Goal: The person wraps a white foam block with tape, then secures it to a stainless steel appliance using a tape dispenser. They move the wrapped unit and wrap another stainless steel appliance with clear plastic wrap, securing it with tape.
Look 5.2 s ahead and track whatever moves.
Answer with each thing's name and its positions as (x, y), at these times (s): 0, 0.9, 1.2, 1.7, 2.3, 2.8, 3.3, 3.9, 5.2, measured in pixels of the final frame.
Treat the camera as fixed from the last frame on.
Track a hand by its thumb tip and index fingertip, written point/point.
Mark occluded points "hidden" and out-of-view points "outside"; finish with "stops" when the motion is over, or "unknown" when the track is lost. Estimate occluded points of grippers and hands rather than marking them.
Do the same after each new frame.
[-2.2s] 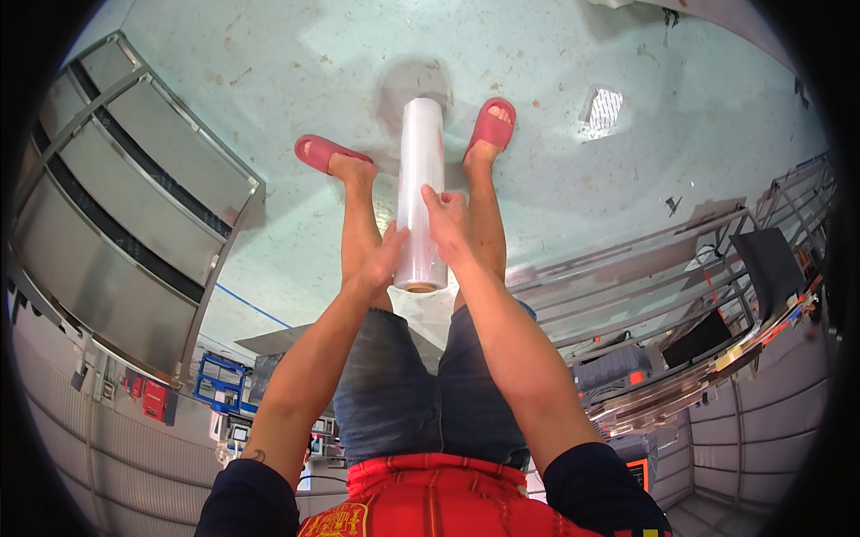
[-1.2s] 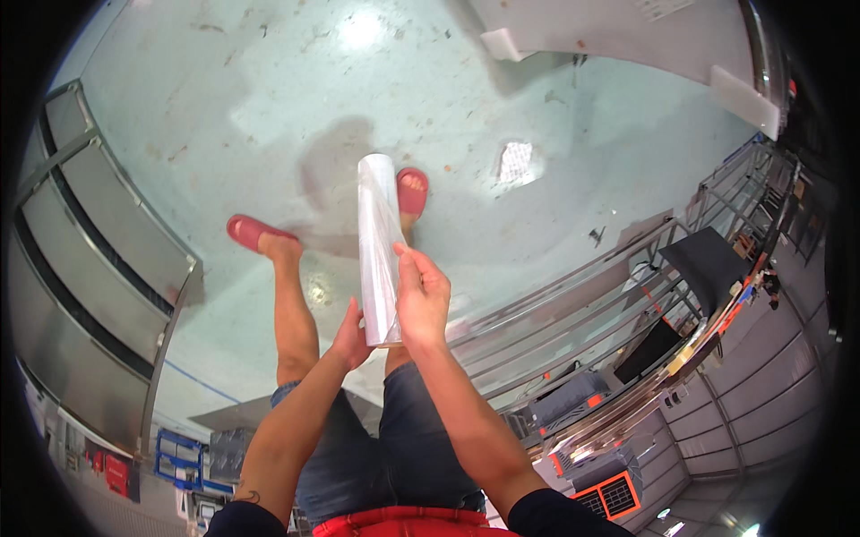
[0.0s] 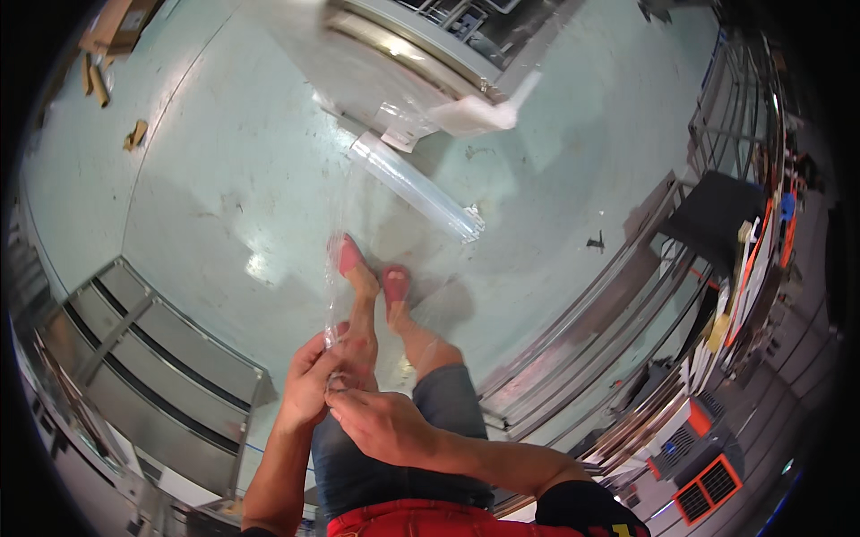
roll of clear plastic wrap: (415, 187) (395, 205) (436, 214) (538, 234) (721, 224) (636, 168) (574, 205) (576, 181) (566, 140)
left hand: (329, 346)/(343, 329) (304, 445)/(295, 439) (245, 430)/(254, 428) (279, 358)/(284, 357) (259, 304)/(255, 307) (188, 101)/(195, 90) outside outside (534, 136)/(567, 131)
right hand: (336, 416)/(322, 389) (445, 235)/(451, 239) (478, 231)/(480, 234) (561, 246)/(584, 234) (751, 228)/(757, 216) (694, 180)/(704, 177) (624, 219)/(638, 223) (646, 220)/(651, 234) (626, 131)/(625, 144)

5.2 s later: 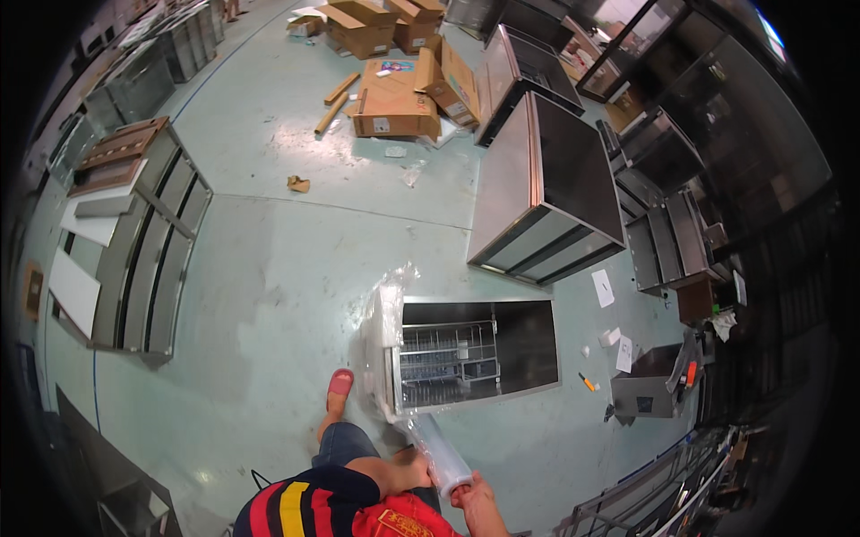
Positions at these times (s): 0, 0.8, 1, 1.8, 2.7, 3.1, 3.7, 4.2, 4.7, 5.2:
roll of clear plastic wrap: (438, 454) (435, 454) (454, 448) (487, 437) (536, 408) (547, 372) (552, 332) (541, 302) (520, 293) (497, 278)
left hand: (425, 440)/(446, 452) (422, 439)/(430, 455) (433, 447)/(452, 451) (502, 456)/(479, 435) (559, 419)/(542, 423) (573, 384)/(561, 384) (570, 333)/(562, 337) (561, 295)/(556, 305) (539, 282)/(537, 290) (519, 270)/(513, 276)
right hand: (474, 472)/(466, 476) (436, 427)/(426, 436) (465, 427)/(448, 432) (478, 416)/(463, 430) (535, 392)/(519, 405) (538, 358)/(526, 380) (543, 316)/(537, 336) (535, 290)/(528, 307) (499, 284)/(500, 301) (469, 282)/(472, 294)

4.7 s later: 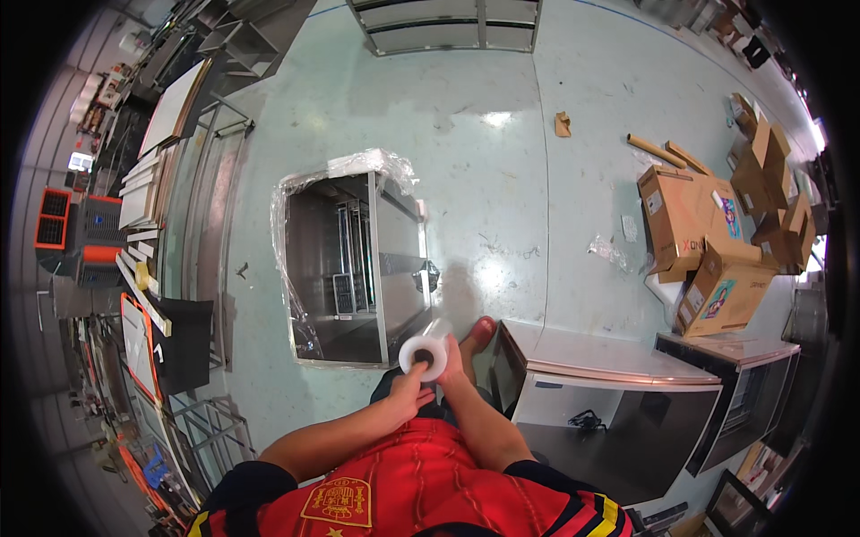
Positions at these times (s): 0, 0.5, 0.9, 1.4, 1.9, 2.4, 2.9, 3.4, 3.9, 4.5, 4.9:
roll of clear plastic wrap: (427, 350) (449, 324) (446, 291) (443, 282) (467, 248) (453, 185) (429, 163) (425, 146) (369, 131) (339, 147) (312, 170)
left hand: (427, 367)/(425, 370) (447, 344)/(444, 339) (452, 293)/(459, 293) (445, 292)/(445, 299) (477, 253)/(467, 257) (463, 169)/(467, 175) (423, 138)/(433, 147) (427, 119)/(430, 137) (369, 110)/(373, 118) (319, 128)/(331, 133) (292, 152)/(302, 154)
right hand: (447, 332)/(427, 332) (449, 295)/(441, 304) (465, 280)/(449, 287) (440, 260)/(437, 282) (451, 231)/(454, 256) (458, 168)/(449, 193) (432, 153)/(429, 181) (420, 145)/(434, 168) (357, 138)/(366, 156) (333, 171)/(356, 176) (306, 183)/(328, 187)

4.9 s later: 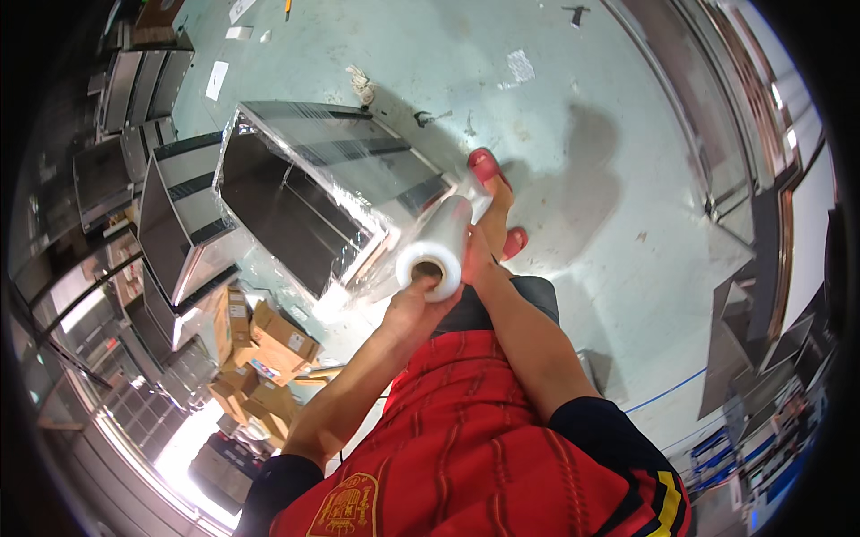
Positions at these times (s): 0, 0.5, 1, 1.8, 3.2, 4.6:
roll of clear plastic wrap: (437, 248) (443, 195) (411, 158) (370, 113) (294, 75) (244, 159)
left hand: (431, 277)/(438, 272) (436, 203)/(446, 201) (398, 156)/(410, 157) (353, 101)/(370, 115) (267, 60)/(285, 58) (219, 164)/(231, 156)
right hand: (468, 214)/(442, 222) (463, 161)/(448, 190) (419, 125)/(420, 162) (360, 124)/(394, 129) (295, 82)/(318, 76) (254, 168)/(266, 154)

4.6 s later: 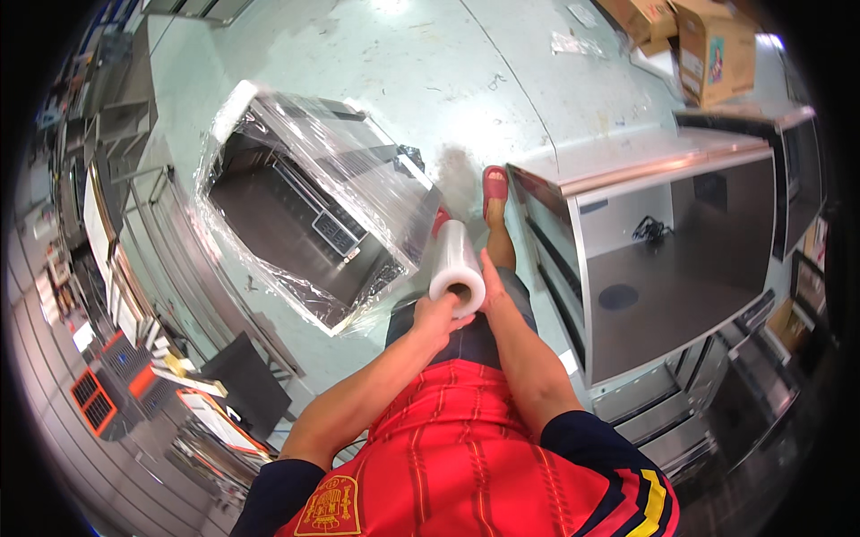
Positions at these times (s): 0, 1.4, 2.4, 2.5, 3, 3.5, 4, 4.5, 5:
roll of clear plastic wrap: (456, 268) (423, 168) (375, 91) (361, 93) (341, 55) (284, 73) (250, 90) (230, 133) (229, 176)
left hand: (459, 294)/(455, 288) (435, 171)/(439, 179) (379, 72)/(386, 84) (360, 77)/(373, 87) (322, 33)/(328, 54) (253, 47)/(269, 58) (209, 84)/(225, 86) (189, 135)/(205, 130) (190, 188)/(200, 175)
right hand: (472, 247)/(449, 253) (423, 149)/(436, 174) (358, 85)/(382, 105) (347, 80)/(372, 97) (330, 64)/(361, 76) (285, 98)/(313, 97) (261, 116)/(286, 109) (251, 148)/(269, 139) (255, 190)/(268, 174)

